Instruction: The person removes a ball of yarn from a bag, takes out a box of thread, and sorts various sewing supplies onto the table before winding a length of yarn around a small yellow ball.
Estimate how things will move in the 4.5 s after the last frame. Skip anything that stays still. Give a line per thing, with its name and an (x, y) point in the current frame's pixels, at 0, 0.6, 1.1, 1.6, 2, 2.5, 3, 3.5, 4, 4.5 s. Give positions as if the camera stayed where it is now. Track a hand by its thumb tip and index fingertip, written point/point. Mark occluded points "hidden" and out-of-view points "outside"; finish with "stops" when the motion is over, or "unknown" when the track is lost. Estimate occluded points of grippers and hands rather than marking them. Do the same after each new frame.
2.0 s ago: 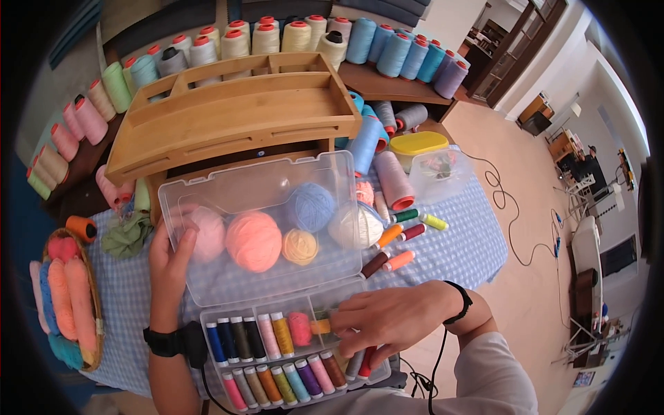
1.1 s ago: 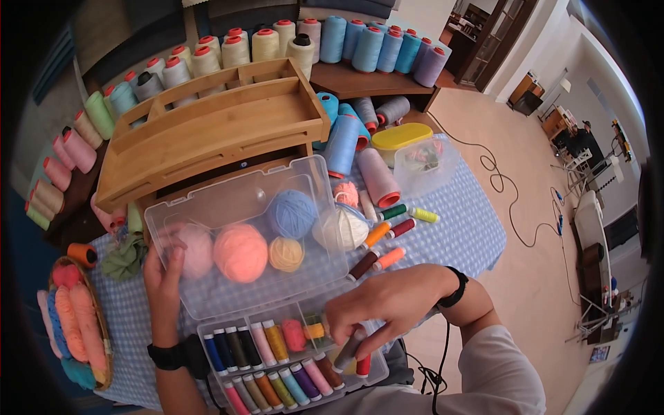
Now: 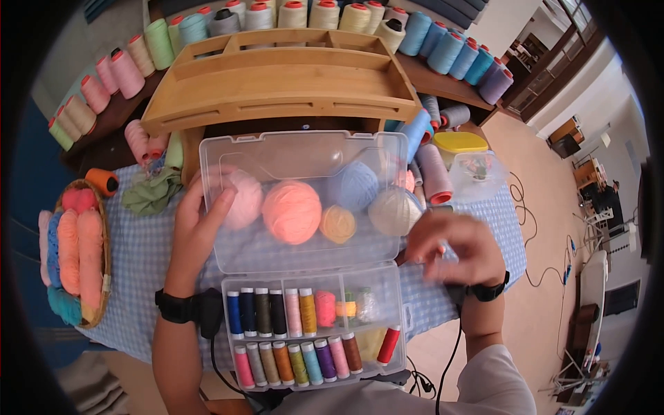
red thread spool: (388, 345) (397, 347) (396, 325) (480, 202) (468, 206) stops
brown thread spool: (352, 353) (352, 353) (352, 353) (352, 353) (352, 353) (352, 353) (407, 283) (452, 208) (436, 187) (428, 189)
right hand: (427, 273)/(415, 251) (406, 353)/(397, 334) (412, 334)/(407, 308) (475, 207)/(477, 197) (469, 209)/(471, 195) (396, 356)/(368, 344) (383, 359)/(364, 356) (450, 208)/(449, 190) (441, 202)/(441, 181) (389, 318)/(371, 306)

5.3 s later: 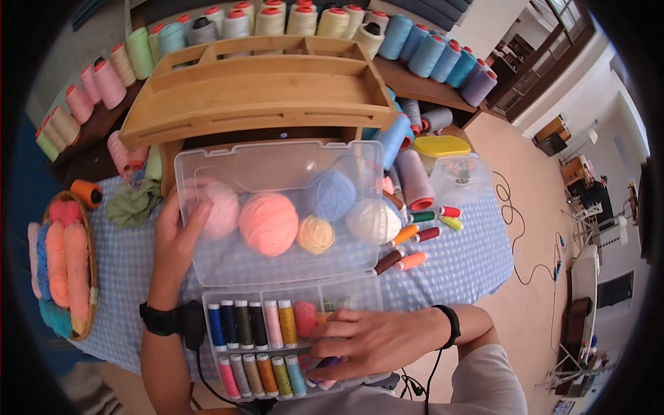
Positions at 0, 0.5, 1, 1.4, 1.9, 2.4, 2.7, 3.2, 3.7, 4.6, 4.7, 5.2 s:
purple thread spool: (325, 363) (333, 348) (417, 182) (408, 178) stops
pink thread spool: (328, 381) (360, 350) (450, 171) (432, 177) (470, 182) hidden hidden hidden hidden hidden hidden hidden
mustard yellow thread spool: (288, 323) (288, 323) (288, 323) (288, 323) (288, 323) (288, 323) (288, 323) (288, 323) (291, 320) (298, 315) (313, 297) (437, 242)
right hand: (345, 377)/(320, 370) (360, 349)/(344, 332) (435, 173)/(435, 170) (423, 183)/(423, 168) (461, 185)/(466, 185) (475, 170)/(481, 165) (472, 179)/(469, 170) (368, 350)/(340, 331) (326, 368)/(290, 343) (339, 329)/(322, 323) (353, 310)/(337, 301) (440, 229)/(438, 222)

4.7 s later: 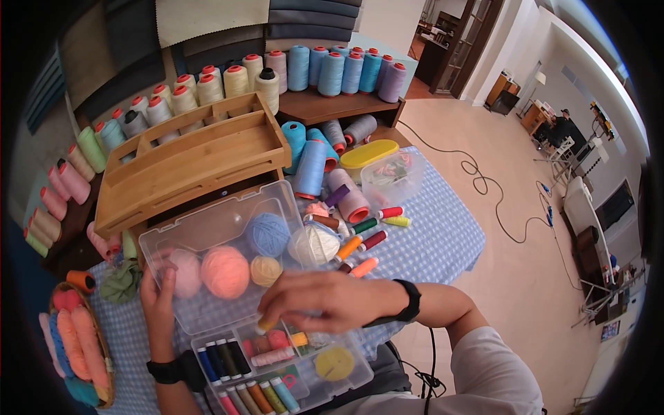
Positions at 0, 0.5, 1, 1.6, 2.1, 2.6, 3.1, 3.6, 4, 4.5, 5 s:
mustard yellow thread spool: (267, 323) (382, 245) (369, 228) stops
olive green thread spool: (272, 398) (272, 398) (272, 398) (272, 398) hidden hidden hidden hidden (408, 260) (431, 250) (416, 251)
orange-brown thread spool: (259, 399) (259, 399) (259, 399) (259, 399) hidden hidden hidden (339, 300) (372, 276) (400, 252) (400, 252)
right hand: (295, 326)/(276, 321) (371, 233)/(371, 227) (361, 207)/(364, 198) (281, 405)/(254, 391) outside/(258, 394) (292, 414)/(268, 406) (308, 401)/(287, 398) (346, 330)/(325, 320) (391, 257)/(387, 236) (412, 249)/(422, 217) (417, 252)/(422, 226)

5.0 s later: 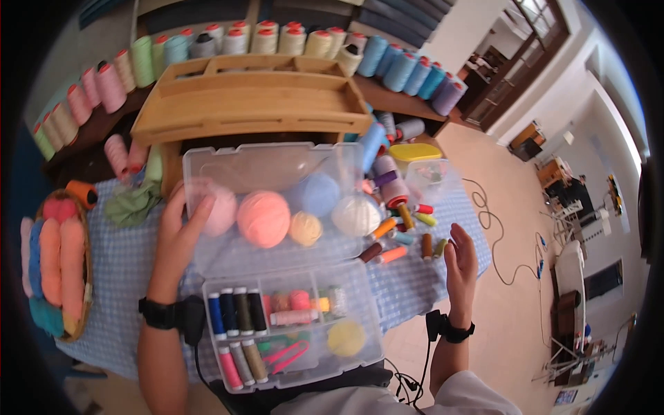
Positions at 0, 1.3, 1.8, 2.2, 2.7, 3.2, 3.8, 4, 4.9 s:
pale pink thread spool: (293, 317) (299, 328) (447, 221) (444, 226) stops
hot pink thread spool: (230, 368) (230, 368) (230, 368) (230, 368) (230, 368) (230, 364) (242, 372) (243, 372) (270, 391)
right hand: (444, 248)/(453, 227) (313, 334)/(292, 316) (446, 225)/(451, 220) (443, 232)/(450, 222) (311, 380)/(281, 359) (258, 394)/(226, 371) (259, 393)/(251, 378) (263, 393)/(254, 382) (313, 400)/(304, 383)

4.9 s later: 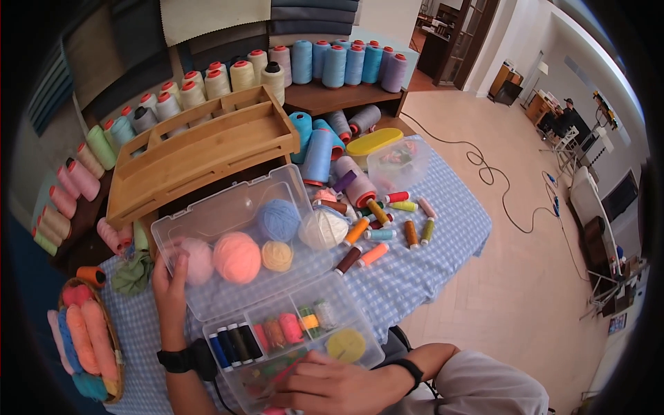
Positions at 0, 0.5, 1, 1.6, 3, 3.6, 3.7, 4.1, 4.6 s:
hot pink thread spool: (274, 409) (394, 261) (382, 265) stops
light gray thread spool: hidden (414, 271) (425, 246) hidden hidden hidden hidden hidden hidden
khaki thread spool: hidden hidden hidden (434, 206) hidden hidden hidden (421, 218) (421, 218)
black thread spool: (249, 341) (249, 341) (249, 341) (249, 341) (249, 341) (251, 345) (248, 347) (245, 346) (153, 312)
dark navy thread spool: (228, 347) (228, 347) (228, 347) (228, 347) hidden hidden hidden hidden (151, 328)
left hand: (181, 257)/(184, 255) (181, 256)/(184, 252) (180, 255)/(183, 250) (180, 256)/(183, 250) (273, 367)/(243, 327) (268, 363)/(251, 335) (270, 363)/(252, 335) (271, 362)/(247, 330) (186, 322)/(146, 295)
right hand: (299, 414)/(288, 400) (401, 272)/(403, 257) (412, 254)/(412, 238) (419, 210)/(426, 196) (331, 191)/(323, 213) (329, 196)/(323, 216) stops

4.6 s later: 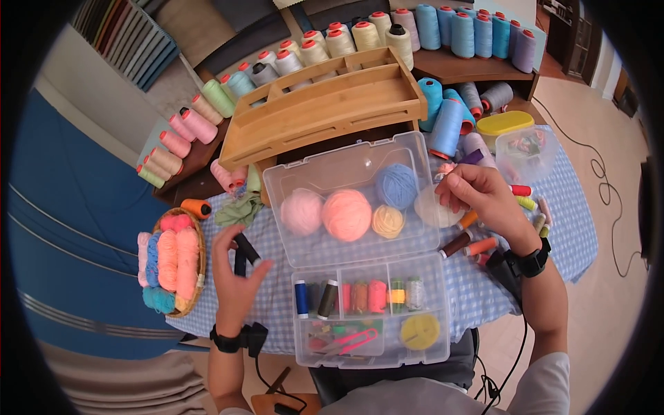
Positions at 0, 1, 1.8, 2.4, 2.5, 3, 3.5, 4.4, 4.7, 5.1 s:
black thread spool: (247, 249) (270, 231) stops
dark navy thread spool: (240, 262) (259, 246) stops
dark olive thread spool: (328, 300) (326, 298) (277, 277) (245, 261) (232, 252) (237, 239) stops
royal blue thread spool: (302, 299) (309, 307) (290, 290) (274, 275) stops
left hand: (277, 265)/(244, 233) (328, 314)/(330, 280) (318, 294)/(329, 276) (255, 261)/(249, 243) (244, 252)/(235, 235) (252, 261)/(238, 243) (352, 343)/(352, 300) (292, 295)/(286, 287) (292, 289)/(283, 282) (284, 285)/(282, 277)

